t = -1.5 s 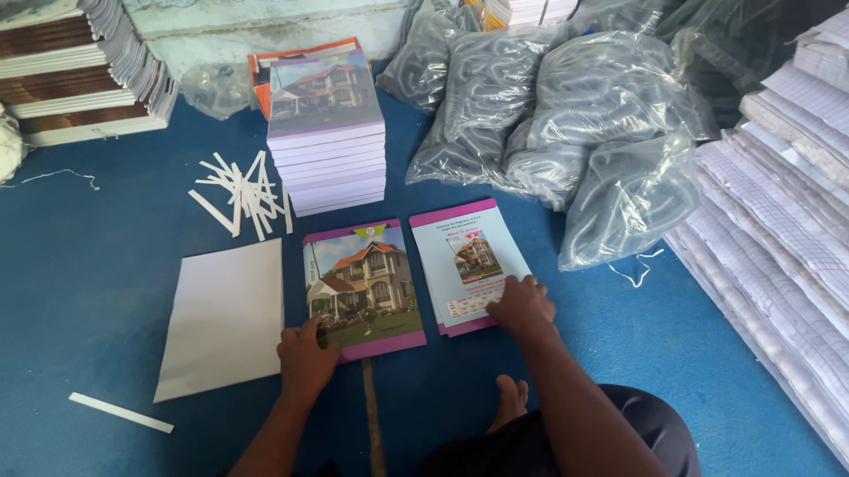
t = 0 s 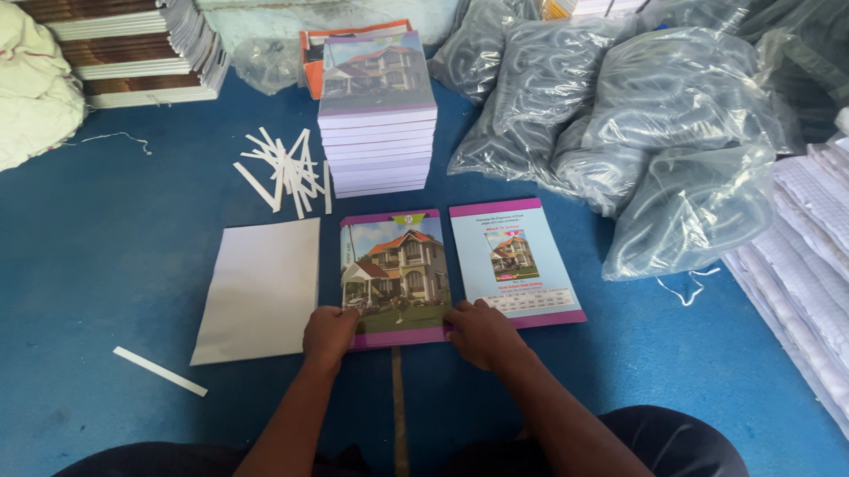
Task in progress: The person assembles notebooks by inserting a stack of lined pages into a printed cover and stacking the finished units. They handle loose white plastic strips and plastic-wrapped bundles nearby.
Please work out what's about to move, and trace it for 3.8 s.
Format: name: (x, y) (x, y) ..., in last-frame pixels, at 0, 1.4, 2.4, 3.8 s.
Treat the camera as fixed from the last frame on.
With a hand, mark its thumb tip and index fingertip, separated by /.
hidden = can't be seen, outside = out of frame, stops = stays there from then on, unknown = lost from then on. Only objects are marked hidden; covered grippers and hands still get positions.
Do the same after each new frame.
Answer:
left hand: (356, 311)/(346, 321) (353, 301)/(358, 302) (356, 303)/(357, 304) (351, 309)/(342, 328)
right hand: (450, 336)/(451, 325) (436, 323)/(445, 310) (434, 335)/(443, 313) (430, 343)/(443, 317)

